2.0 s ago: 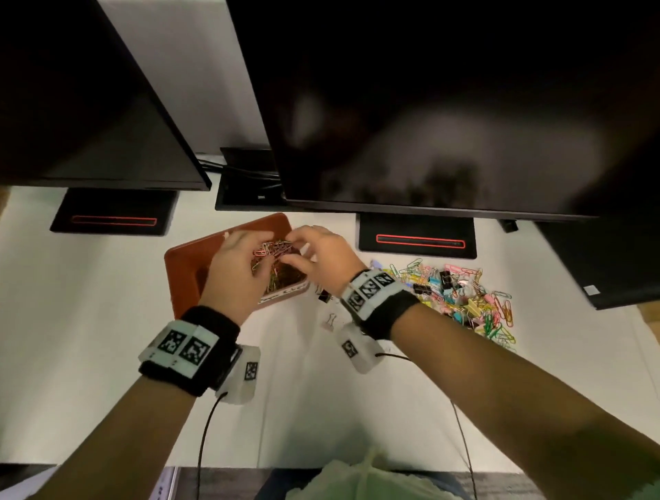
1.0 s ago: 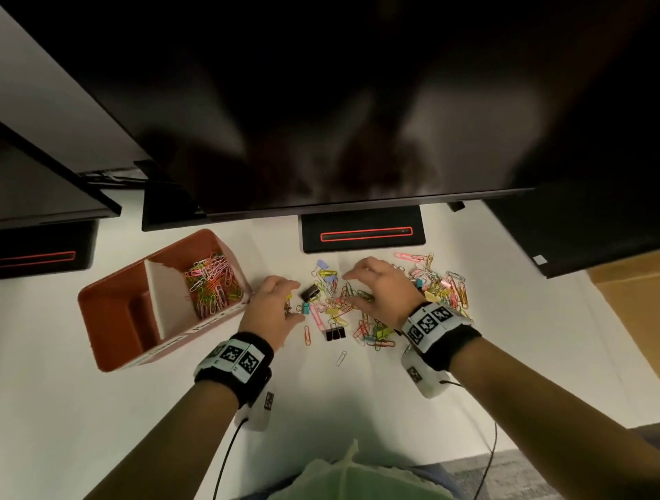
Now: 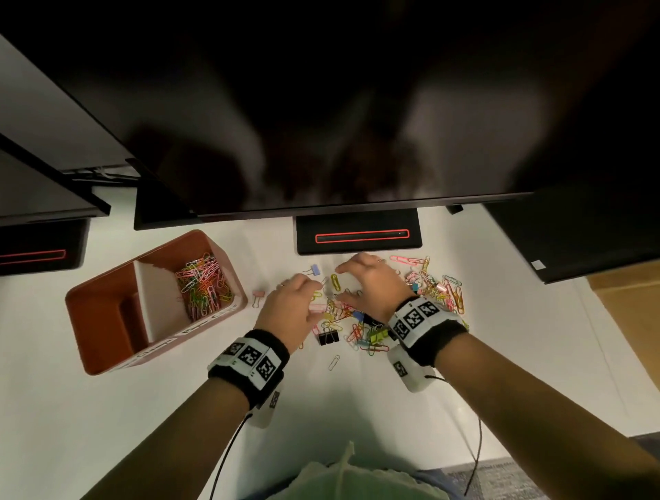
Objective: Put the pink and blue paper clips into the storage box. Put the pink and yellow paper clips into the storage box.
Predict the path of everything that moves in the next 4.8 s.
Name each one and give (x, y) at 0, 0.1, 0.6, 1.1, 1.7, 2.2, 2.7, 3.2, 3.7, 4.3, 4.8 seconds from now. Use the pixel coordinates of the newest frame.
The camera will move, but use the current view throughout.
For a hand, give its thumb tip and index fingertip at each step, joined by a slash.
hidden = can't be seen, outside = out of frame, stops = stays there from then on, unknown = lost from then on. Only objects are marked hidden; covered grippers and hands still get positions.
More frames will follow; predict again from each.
pink paper clips: hidden hidden (316, 305) (318, 303) (291, 293) hidden hidden hidden hidden hidden hidden
yellow and pink paper clips: (335, 281) (335, 283) (327, 295) (362, 272) (340, 277) hidden hidden hidden hidden hidden hidden
pink paper clips: hidden hidden hidden hidden hidden hidden hidden (353, 302) (353, 282) (362, 306) (361, 306)
left hand: (321, 310)/(320, 286) (321, 322)/(323, 286) (313, 305)/(311, 302) (312, 301)/(311, 297) (289, 295)/(288, 294) (200, 299)/(196, 274) (309, 329)/(298, 317) (295, 328)/(300, 329) (325, 293)/(324, 283) (338, 305)/(338, 305) (321, 298)/(327, 291)
right hand: (338, 295)/(337, 268) (323, 299)/(327, 272) (329, 301)/(326, 291) (350, 281)/(349, 273) (334, 273)/(333, 275) (190, 269)/(192, 252) (356, 301)/(349, 281) (355, 298)/(356, 296) (360, 283)/(356, 279) (367, 308)/(363, 305) (365, 308)/(365, 305)

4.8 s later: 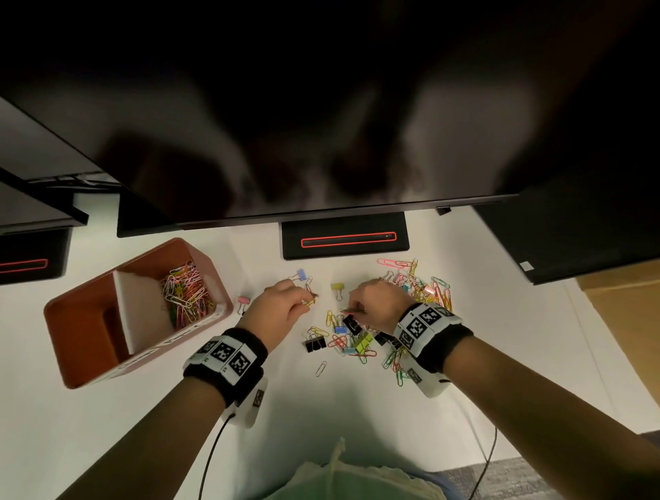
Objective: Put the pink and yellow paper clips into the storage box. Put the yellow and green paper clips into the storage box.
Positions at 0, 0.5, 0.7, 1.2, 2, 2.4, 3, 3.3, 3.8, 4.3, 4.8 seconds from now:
yellow paper clips: (308, 301) (308, 291) (307, 289) (259, 292) (107, 306) (133, 293) (133, 291) (127, 291) (121, 290) (143, 287) hidden
pink paper clips: (348, 311) (352, 296) (353, 291) (311, 290) hidden hidden hidden hidden hidden hidden hidden
left hand: (307, 305)/(312, 297) (304, 300)/(300, 302) (300, 294)/(297, 298) (262, 298)/(254, 302) (107, 310)/(98, 315) (129, 302)/(127, 301) (136, 300)/(130, 302) (133, 296)/(132, 296) (124, 294)/(123, 296) (139, 299)/(137, 296) (175, 308)/(166, 292)
right hand: (351, 314)/(352, 310) (354, 297)/(350, 292) (354, 291)/(351, 287) (310, 291)/(310, 286) (145, 334)/(138, 290) (163, 299)/(163, 293) (173, 289)/(174, 286) (173, 292)/(173, 288) (172, 289)/(174, 282) (172, 281)/(173, 277) (295, 283)/(297, 269)

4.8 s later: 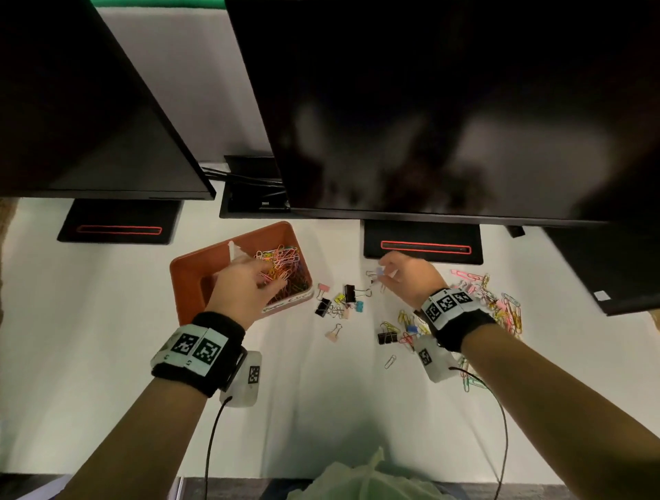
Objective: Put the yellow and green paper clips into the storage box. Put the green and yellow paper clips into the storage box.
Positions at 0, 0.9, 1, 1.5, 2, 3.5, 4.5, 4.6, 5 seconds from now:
yellow and orange paper clips: hidden hidden hidden hidden (398, 358) (399, 346) (391, 306) stops
green paper clips: hidden hidden hidden hidden hidden (411, 322) (404, 338) (406, 334) (413, 335)
left hand: (283, 278)/(273, 265) (388, 324)/(393, 322) (390, 323)/(393, 324) (379, 307)/(383, 308) (398, 358)/(395, 350) (395, 342)/(392, 342) (389, 307)/(385, 304) (388, 309)/(385, 306) (389, 316)/(385, 304)
right hand: (378, 277)/(379, 265) (422, 332)/(421, 304) (424, 331)/(423, 305) (438, 348)/(428, 322) (432, 339)/(431, 333) (423, 322)/(418, 321) (413, 341)/(413, 336) (417, 337)/(415, 337) (424, 334)/(421, 337)

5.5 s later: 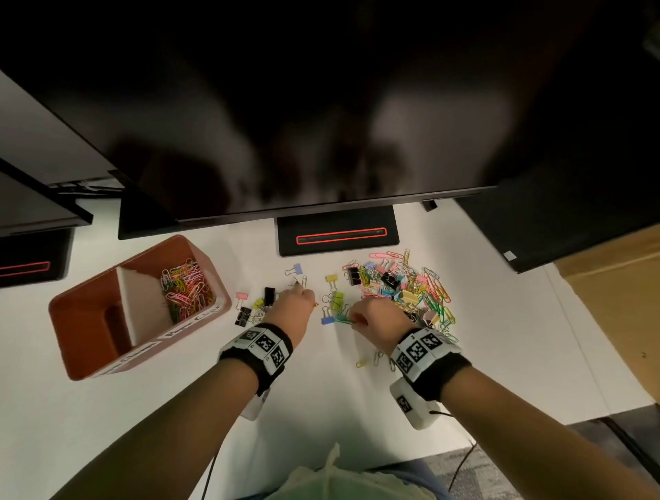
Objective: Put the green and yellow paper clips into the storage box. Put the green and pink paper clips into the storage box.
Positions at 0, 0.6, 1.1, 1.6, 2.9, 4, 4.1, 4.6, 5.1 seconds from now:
yellow and orange paper clips: (315, 304) (145, 271) hidden hidden hidden hidden hidden hidden hidden
green paper clips: (343, 320) (189, 266) hidden hidden hidden hidden hidden hidden hidden
dark green and yellow paper clips: hidden hidden hidden hidden hidden hidden hidden (380, 332) (366, 330)
left hand: (300, 308)/(307, 301) (147, 276)/(144, 273) (205, 310)/(208, 295) (273, 348)/(277, 333) (395, 381)/(382, 331) (413, 370)/(394, 347) (419, 381)/(388, 333) (374, 338)/(377, 332) (357, 335)/(363, 333)
right hand: (353, 317)/(352, 323) (207, 268)/(204, 265) (284, 277)/(279, 266) (305, 286)/(299, 280) (425, 375)/(409, 352) (416, 371)/(409, 340) (415, 380)/(402, 330) (405, 348)/(400, 338) (391, 346)/(384, 340)

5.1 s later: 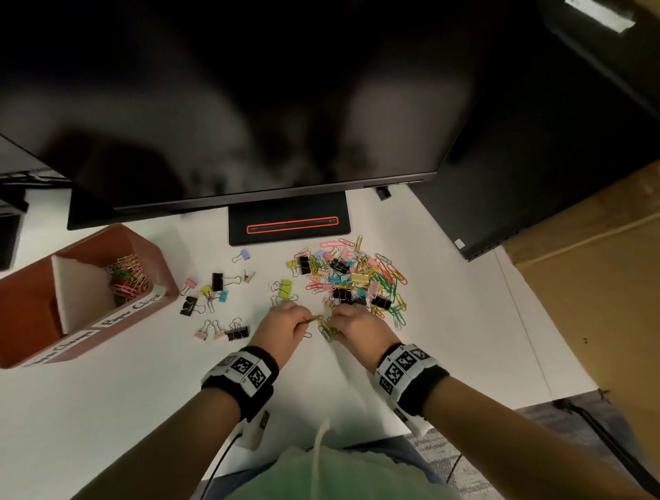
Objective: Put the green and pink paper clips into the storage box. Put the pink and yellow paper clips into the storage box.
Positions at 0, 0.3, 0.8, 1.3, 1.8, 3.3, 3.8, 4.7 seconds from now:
dark green and yellow paper clips: (312, 319) (300, 317) (277, 321) (268, 327) (264, 328) (251, 328) (229, 328) hidden
yellow paper clips: hidden hidden (288, 330) (288, 330) (288, 330) (272, 326) (260, 336) hidden
left hand: (303, 324)/(310, 321) (292, 323)/(299, 319) (273, 327)/(279, 319) (266, 330)/(272, 322) (262, 333)/(266, 326) (249, 334)/(253, 328) (228, 334)/(231, 329) (182, 305)/(188, 288)
right hand: (336, 335)/(331, 329) (335, 330)/(325, 327) (314, 333)/(311, 329) (320, 314)/(318, 304) (304, 332)/(309, 296) (285, 323)/(288, 317) (279, 327)/(281, 328) (250, 308)/(246, 295)

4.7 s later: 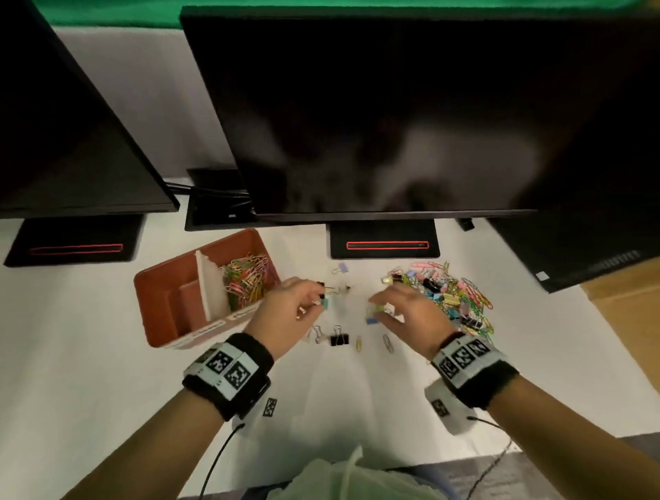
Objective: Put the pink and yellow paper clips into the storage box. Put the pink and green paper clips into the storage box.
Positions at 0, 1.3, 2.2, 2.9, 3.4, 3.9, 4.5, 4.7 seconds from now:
pink and yellow paper clips: hidden hidden hidden hidden hidden (417, 309) (376, 276) (288, 260)
pink and green paper clips: hidden hidden hidden (472, 295) (468, 296) (469, 302) (449, 285) (343, 261)
left hand: (321, 304)/(325, 289) (392, 343)/(391, 334) (405, 320)/(404, 307) (417, 304)/(412, 304) (415, 304)/(412, 302) (416, 305)/(416, 305) (369, 280)/(371, 278) (282, 264)/(283, 263)
right hand: (374, 313)/(368, 301) (445, 351)/(439, 350) (441, 353)/(434, 349) (471, 302)/(468, 291) (473, 301)/(462, 289) (471, 304)/(466, 299) (450, 291)/(446, 285) (348, 267)/(344, 263)

